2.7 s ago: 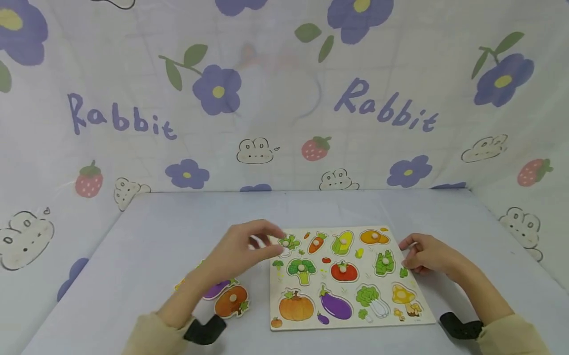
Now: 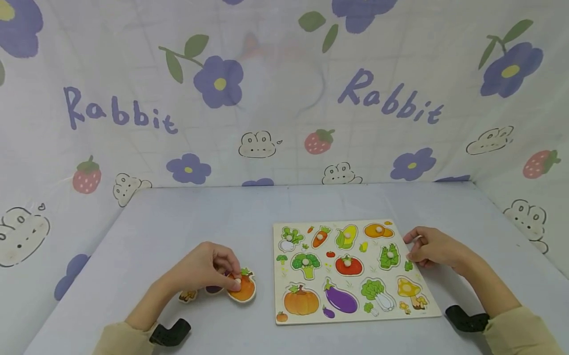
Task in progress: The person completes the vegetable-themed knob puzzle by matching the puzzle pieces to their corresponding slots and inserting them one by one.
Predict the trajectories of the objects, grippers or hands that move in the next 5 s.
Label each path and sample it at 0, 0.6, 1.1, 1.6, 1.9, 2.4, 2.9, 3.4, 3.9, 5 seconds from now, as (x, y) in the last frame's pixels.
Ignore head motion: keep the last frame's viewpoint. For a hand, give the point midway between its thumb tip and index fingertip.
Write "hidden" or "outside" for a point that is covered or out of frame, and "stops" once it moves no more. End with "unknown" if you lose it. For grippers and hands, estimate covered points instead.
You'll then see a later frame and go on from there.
orange pumpkin puzzle piece: (241, 286) (248, 281) (263, 284) (295, 302) (302, 304) (304, 305) (306, 312) stops
left hand: (248, 272) (255, 267) (269, 270) (297, 287) (304, 287) (300, 283) (231, 260) (236, 265) (234, 268) (230, 267)

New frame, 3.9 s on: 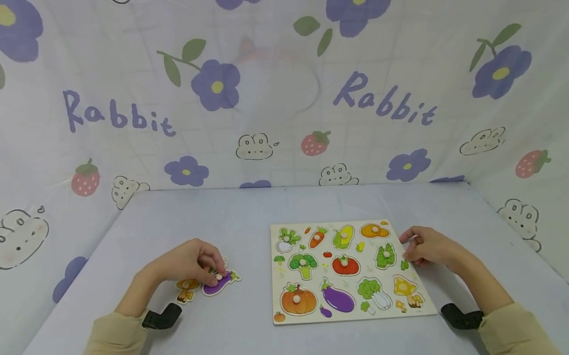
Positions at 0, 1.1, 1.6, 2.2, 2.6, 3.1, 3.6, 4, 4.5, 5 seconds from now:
purple eggplant puzzle piece: (219, 282) (215, 282) (213, 281) (225, 271) (254, 271) (318, 291) (334, 300) (339, 299) stops
left hand: (231, 269) (227, 268) (224, 266) (234, 258) (259, 260) (316, 275) (332, 283) (337, 285) stops

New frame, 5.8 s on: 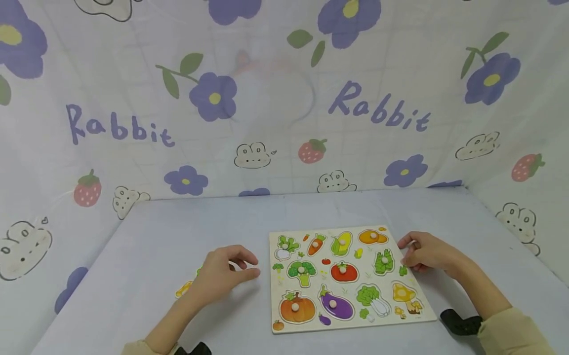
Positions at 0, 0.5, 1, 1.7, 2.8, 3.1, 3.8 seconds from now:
left hand: (266, 259) (228, 261) (224, 263) (225, 263) (221, 258) (221, 257) (229, 258)

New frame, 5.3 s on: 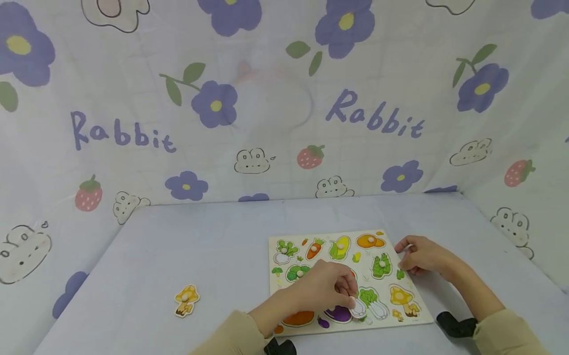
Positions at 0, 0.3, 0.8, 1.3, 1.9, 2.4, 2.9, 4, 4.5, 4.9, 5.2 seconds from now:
green and white cabbage puzzle piece: (353, 303) (367, 306) (373, 305) stops
left hand: (353, 288) (365, 291) (372, 289) (349, 278) (218, 261) (207, 273) (202, 285) stops

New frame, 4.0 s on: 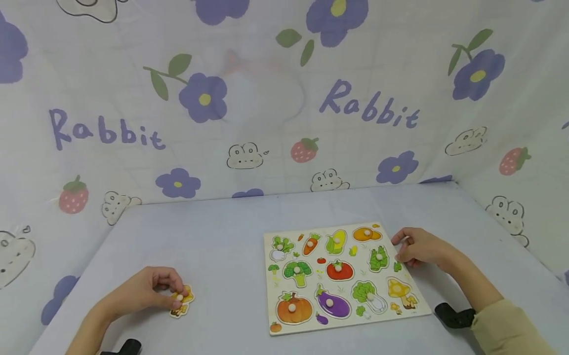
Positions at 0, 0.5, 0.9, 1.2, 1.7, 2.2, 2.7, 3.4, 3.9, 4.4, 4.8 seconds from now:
yellow mushroom puzzle piece: (181, 301) (181, 301) (181, 301) (179, 301) (183, 291) (215, 279) (283, 296) (387, 289) (404, 297) stops
left hand: (195, 288) (195, 287) (193, 288) (192, 286) (193, 277) (222, 270) (283, 282) (377, 274) (394, 280) stops

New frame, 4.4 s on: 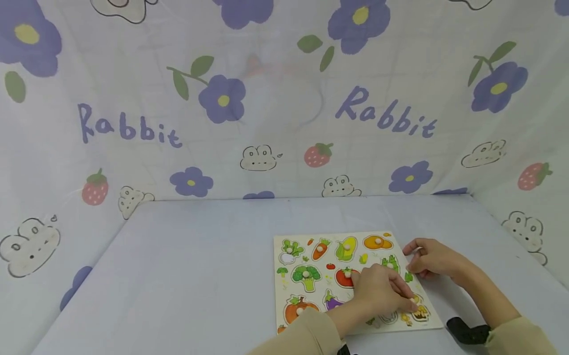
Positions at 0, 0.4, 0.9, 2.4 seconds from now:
left hand: (407, 288) (407, 287) (407, 288) (251, 237)

